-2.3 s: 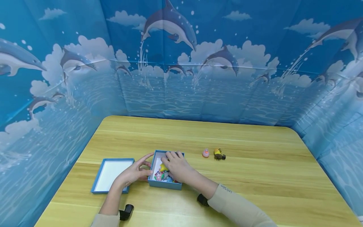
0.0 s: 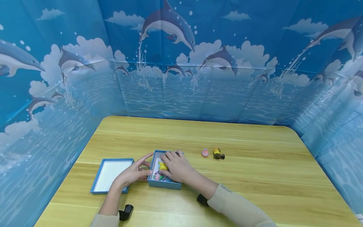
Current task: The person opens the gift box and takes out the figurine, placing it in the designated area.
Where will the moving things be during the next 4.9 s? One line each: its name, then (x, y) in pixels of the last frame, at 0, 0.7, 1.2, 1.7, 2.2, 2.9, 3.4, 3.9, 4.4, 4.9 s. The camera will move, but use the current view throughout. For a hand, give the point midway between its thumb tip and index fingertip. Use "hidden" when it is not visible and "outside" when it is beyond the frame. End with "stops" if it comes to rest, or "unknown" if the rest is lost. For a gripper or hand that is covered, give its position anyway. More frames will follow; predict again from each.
yellow figurine with white hood: (163, 166) (163, 167) (163, 167) (162, 168) (164, 168) (182, 160) (198, 153) (217, 150) (233, 149) (237, 153)
right hand: (165, 164) (165, 166) (165, 166) (165, 167) (167, 166) (186, 157) (202, 151) (220, 149) (236, 149) (240, 153)

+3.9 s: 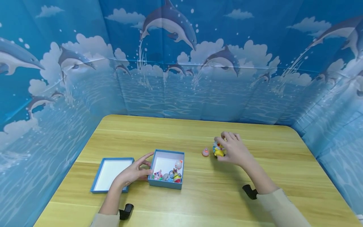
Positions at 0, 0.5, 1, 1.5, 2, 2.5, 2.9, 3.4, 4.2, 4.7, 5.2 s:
yellow figurine with white hood: (218, 150) (234, 149) (238, 153) (236, 154) (236, 153) stops
right hand: (221, 149) (237, 149) (240, 153) (239, 153) (238, 153) (237, 153) (237, 153) (230, 148) (192, 152) (177, 162) (173, 170)

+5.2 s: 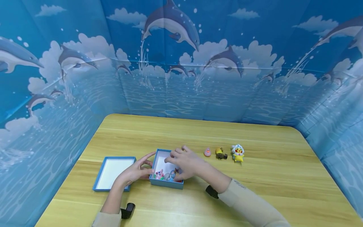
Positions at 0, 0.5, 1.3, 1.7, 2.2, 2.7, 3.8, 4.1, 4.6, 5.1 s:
small yellow, red and blue figurine: (179, 178) (179, 178) (178, 178) (178, 178) (179, 178) (179, 173) (179, 173) (178, 173) (179, 162) (202, 151)
right hand: (174, 172) (175, 174) (179, 174) (181, 175) (178, 170) (177, 165) (183, 169) (180, 167) (183, 155) (209, 144)

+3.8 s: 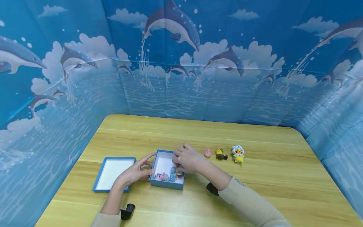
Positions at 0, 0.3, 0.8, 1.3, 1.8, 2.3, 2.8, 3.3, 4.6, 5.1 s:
small yellow, red and blue figurine: (180, 173) (179, 173) (179, 162) (202, 151) (229, 146) (252, 150) (257, 159) (256, 162) hidden hidden
right hand: (183, 169) (180, 167) (183, 155) (209, 145) (237, 140) (259, 143) (262, 152) (260, 155) (257, 151) (256, 151)

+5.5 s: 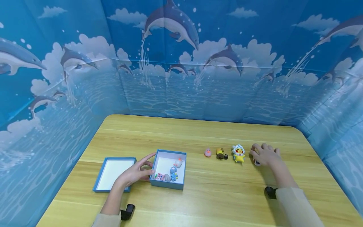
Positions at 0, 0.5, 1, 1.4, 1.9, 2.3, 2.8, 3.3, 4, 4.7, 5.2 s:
right hand: (255, 150) (257, 156) (260, 159) (259, 159) (257, 158) (258, 157) (251, 145) (218, 146) (184, 161) (172, 174) (171, 180)

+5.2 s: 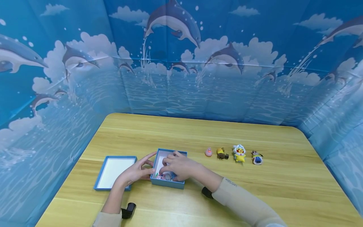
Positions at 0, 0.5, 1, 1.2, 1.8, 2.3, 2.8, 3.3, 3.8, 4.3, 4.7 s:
small light blue figurine: hidden hidden hidden hidden (167, 163) (168, 160) (171, 156) (177, 150) (194, 149) (207, 155) (210, 159)
right hand: (172, 178) (172, 178) (172, 170) (172, 167) (171, 162) (173, 159) (175, 154) (182, 149) (200, 148) (212, 155) (215, 158)

